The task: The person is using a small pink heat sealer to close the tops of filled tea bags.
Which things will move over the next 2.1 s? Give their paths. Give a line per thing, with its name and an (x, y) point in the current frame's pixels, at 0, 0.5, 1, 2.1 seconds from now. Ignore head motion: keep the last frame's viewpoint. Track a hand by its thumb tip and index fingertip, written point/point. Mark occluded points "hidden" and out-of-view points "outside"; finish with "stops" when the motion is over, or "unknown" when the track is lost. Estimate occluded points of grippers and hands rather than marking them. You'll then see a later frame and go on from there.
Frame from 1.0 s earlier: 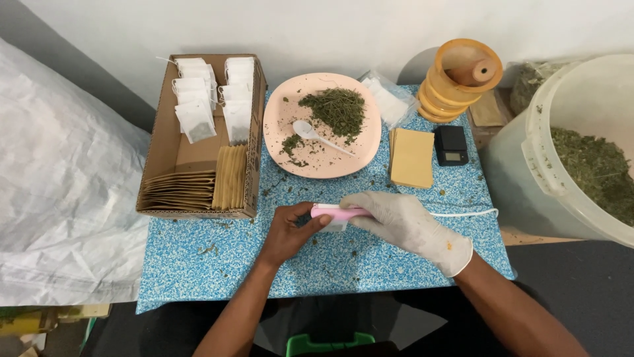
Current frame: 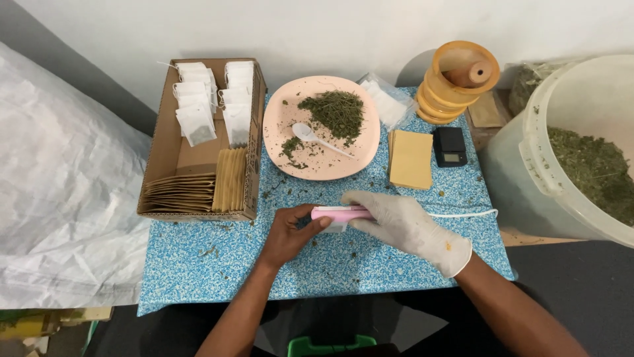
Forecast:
left hand: (331, 218)/(333, 212) (332, 219)/(334, 211) (332, 222)/(334, 210) (331, 219)/(330, 195)

